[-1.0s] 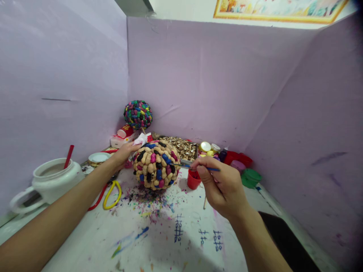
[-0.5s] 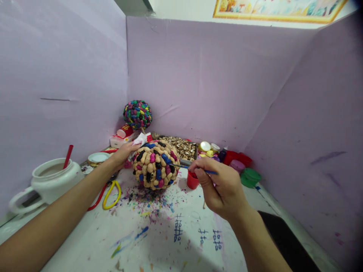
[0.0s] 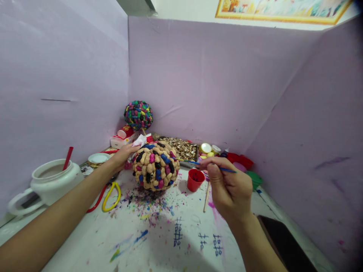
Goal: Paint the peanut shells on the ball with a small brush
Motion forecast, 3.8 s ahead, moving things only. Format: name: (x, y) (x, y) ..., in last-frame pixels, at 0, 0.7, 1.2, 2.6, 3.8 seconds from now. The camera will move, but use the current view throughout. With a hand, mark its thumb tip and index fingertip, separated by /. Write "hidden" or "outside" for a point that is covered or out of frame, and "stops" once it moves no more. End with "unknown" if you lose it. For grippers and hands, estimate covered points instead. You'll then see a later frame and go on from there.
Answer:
small blue paintbrush: (208, 166) (195, 173) (191, 175) (195, 173) (197, 171)
right hand: (209, 165)/(200, 168) (205, 172)/(195, 175) (197, 173)/(188, 178) (201, 169)/(193, 177) (202, 167)/(195, 173)

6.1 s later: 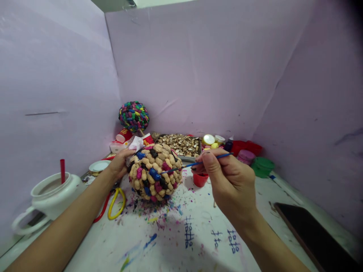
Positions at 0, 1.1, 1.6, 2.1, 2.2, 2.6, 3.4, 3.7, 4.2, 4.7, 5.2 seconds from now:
small blue paintbrush: (199, 163) (195, 167) (194, 167) (194, 167) (194, 167) (192, 171) (186, 179) (182, 180) (183, 179) (183, 185) (181, 186)
right hand: (204, 153)/(197, 164) (199, 157)/(194, 171) (199, 158)/(193, 169) (199, 158)/(194, 171) (199, 159)/(193, 170) (197, 165)/(192, 181) (193, 178)/(181, 181) (189, 180)/(178, 183) (189, 178)/(179, 181) (183, 182)/(175, 187) (182, 185)/(174, 189)

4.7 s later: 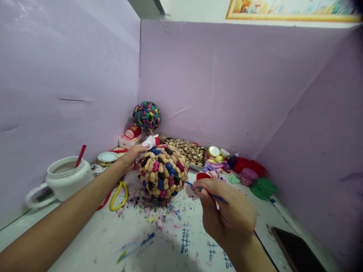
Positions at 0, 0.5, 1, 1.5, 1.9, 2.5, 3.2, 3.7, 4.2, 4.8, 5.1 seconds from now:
small blue paintbrush: (201, 190) (200, 191) (202, 191) (205, 185) (210, 184) (222, 167) (236, 148) (215, 158) (214, 170) (206, 173) (206, 171)
right hand: (202, 187)/(192, 191) (202, 190)/(192, 192) (203, 188)/(193, 191) (212, 183)/(202, 186) (216, 181)/(207, 183) unknown

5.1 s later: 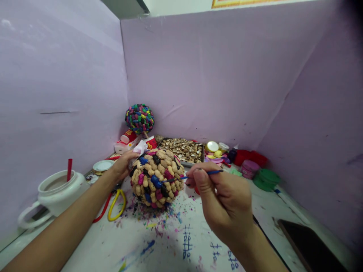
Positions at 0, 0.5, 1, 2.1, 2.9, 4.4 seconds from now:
small blue paintbrush: (192, 176) (193, 175) (222, 159) (213, 170) (211, 165) (200, 166)
right hand: (198, 170)/(187, 180) (199, 171)/(188, 179) (227, 148)/(225, 158) (216, 160)/(220, 173) (228, 158)/(217, 163) (208, 162)/(202, 166)

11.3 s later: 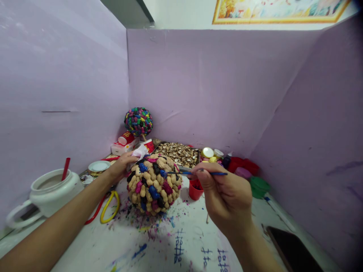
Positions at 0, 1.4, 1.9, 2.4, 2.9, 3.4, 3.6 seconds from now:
right hand: (201, 170)/(193, 174) (203, 169)/(195, 174) (199, 174)/(190, 176) (196, 178)/(187, 182) (210, 172)/(201, 178) (204, 172)/(195, 176) (205, 172)/(197, 179)

